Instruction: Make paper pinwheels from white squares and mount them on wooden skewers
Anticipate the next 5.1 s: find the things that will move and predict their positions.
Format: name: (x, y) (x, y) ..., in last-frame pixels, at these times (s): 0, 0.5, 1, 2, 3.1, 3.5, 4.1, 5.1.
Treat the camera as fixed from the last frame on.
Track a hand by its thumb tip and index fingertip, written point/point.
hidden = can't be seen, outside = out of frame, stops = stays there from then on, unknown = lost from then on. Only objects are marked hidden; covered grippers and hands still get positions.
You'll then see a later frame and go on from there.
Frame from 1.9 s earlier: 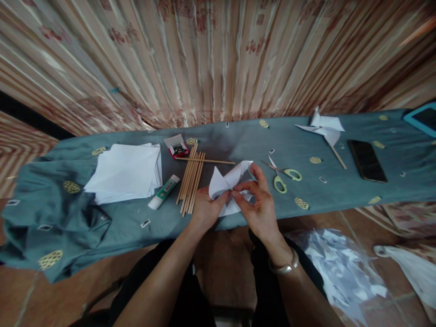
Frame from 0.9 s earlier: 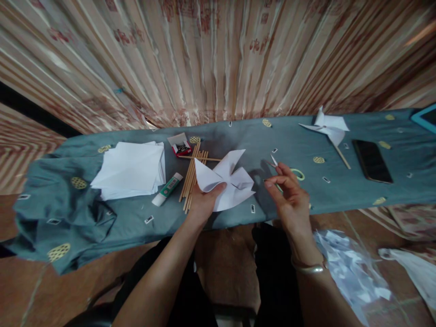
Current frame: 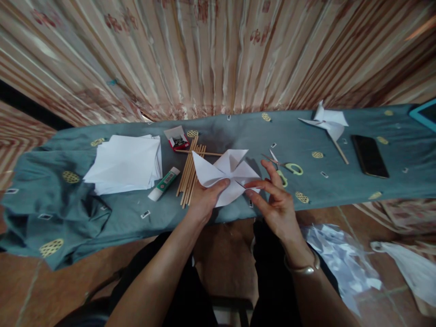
white paper pinwheel: (228, 177) (233, 182) (234, 184) (228, 176) (220, 171) (220, 170) (222, 173) (236, 186)
small metal thumbtack: (245, 188) (239, 188) (238, 187) hidden (254, 189) (259, 184) (253, 191) (239, 191)
left hand: (232, 180)/(225, 171) (235, 185)/(231, 180) (234, 187)/(233, 186) (228, 179)/(222, 174) (223, 174)/(215, 168) (222, 173)/(214, 168) (223, 174)/(216, 168) (238, 189)/(235, 185)
right hand: (247, 191)/(244, 189) (243, 191)/(239, 189) (243, 190)/(240, 190) (265, 182)/(262, 181) (257, 190)/(254, 190) (261, 185)/(256, 186) (255, 190)/(255, 191) (244, 195)/(241, 195)

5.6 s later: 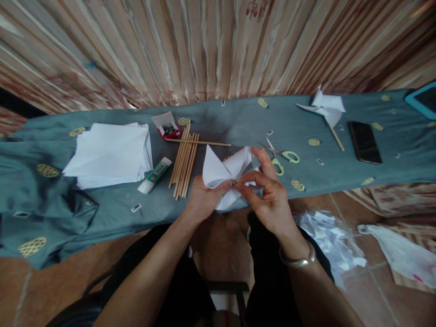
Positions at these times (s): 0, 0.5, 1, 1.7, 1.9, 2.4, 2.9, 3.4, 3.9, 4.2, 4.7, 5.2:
left hand: (234, 181)/(232, 173) (234, 181)/(232, 177) (234, 180)/(230, 178) (234, 183)/(230, 184) (234, 183)/(231, 185) (235, 181)/(233, 181) (235, 180)/(232, 183) (234, 180)/(232, 178) (232, 178)/(231, 178) (230, 178)/(230, 179) (227, 177)/(227, 176) (227, 178)/(224, 179)
right hand: (239, 185)/(238, 186) (238, 185)/(238, 186) (239, 185)/(238, 186) (238, 185)/(239, 185) (238, 184)/(241, 174) (239, 182)/(256, 150) (238, 180)/(255, 154) (236, 179)/(253, 153) (235, 179)/(255, 152) (234, 179)/(252, 153) (232, 179)/(247, 155) (231, 178)/(246, 156)

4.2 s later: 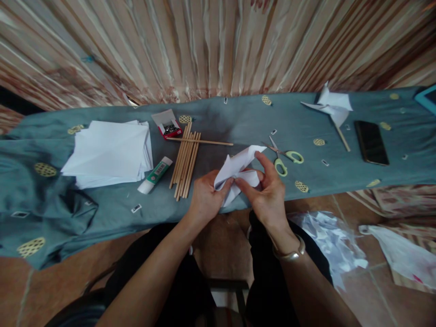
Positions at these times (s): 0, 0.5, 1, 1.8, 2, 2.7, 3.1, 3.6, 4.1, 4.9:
right hand: (237, 180)/(255, 153) (235, 180)/(251, 155) (234, 180)/(249, 156) (235, 179)/(242, 162) (235, 179)/(242, 164) stops

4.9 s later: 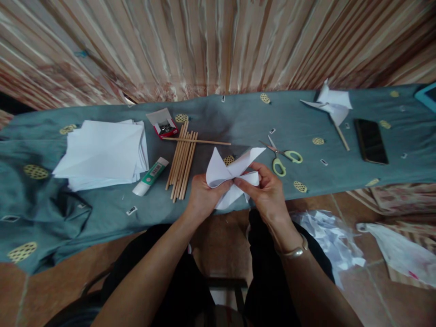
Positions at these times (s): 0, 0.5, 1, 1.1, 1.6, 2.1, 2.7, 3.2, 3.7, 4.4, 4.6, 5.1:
white paper pinwheel: (233, 176) (246, 176) (248, 188) (248, 188) (258, 190) (262, 208) (281, 230) (307, 252) (312, 284) (285, 273) (276, 264) (275, 279)
wooden skewer: (198, 141) (198, 141) (198, 141) (199, 140) (210, 145) (217, 171) (252, 176) (299, 242) (278, 234) (277, 239) (274, 236) (279, 252)
left hand: (232, 181)/(229, 180) (230, 180)/(228, 165) (200, 151)/(205, 138) (201, 148)/(207, 136) (218, 159)/(222, 160) (218, 190)/(223, 174) (248, 175)/(246, 171) (285, 231)/(274, 217) (269, 230)/(261, 220) (258, 225)/(263, 220) (255, 225)/(257, 221) (251, 241)/(252, 230)
right hand: (235, 181)/(243, 166) (249, 178)/(257, 167) (253, 189)/(257, 177) (254, 189)/(257, 178) (264, 191)/(268, 181) (269, 212)/(270, 199) (290, 234)/(292, 215) (319, 255)/(338, 235) (330, 278)/(329, 266) (310, 276)/(311, 259) (299, 258)/(313, 250) (295, 264)/(326, 267)

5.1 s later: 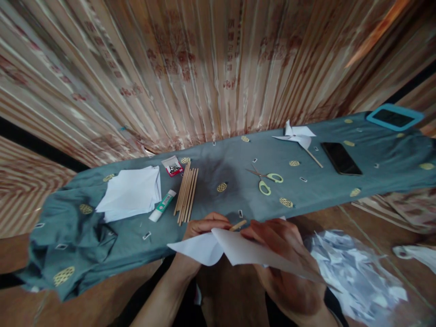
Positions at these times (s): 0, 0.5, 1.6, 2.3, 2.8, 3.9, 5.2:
white paper pinwheel: (235, 247) (238, 249) (235, 225) (217, 202) (224, 199) (223, 219) (221, 219)
wooden skewer: (234, 228) (235, 227) hidden (198, 261) (204, 253) (224, 269) (228, 266)
left hand: (228, 234)/(232, 230) (229, 235)/(233, 231) (233, 233)/(231, 233) (218, 214)/(219, 214) (226, 211)/(226, 212) (231, 240)/(230, 236) (225, 235)/(225, 238)
right hand: (255, 244)/(250, 227) (252, 243)/(252, 225) (240, 224)/(243, 215) (218, 202)/(224, 196) (226, 200)/(229, 194) (225, 222)/(227, 217) (225, 220)/(226, 218)

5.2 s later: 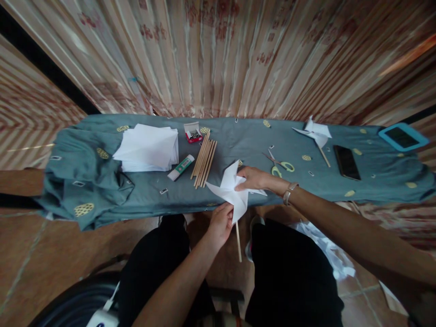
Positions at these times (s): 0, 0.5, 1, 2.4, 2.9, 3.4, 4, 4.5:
left hand: (238, 202)/(236, 205) (234, 193)/(240, 196) (236, 194)/(246, 198) (236, 194)/(246, 198) (235, 194)/(246, 199) (237, 206)/(244, 206) (246, 224)/(250, 229) (242, 223)/(250, 234)

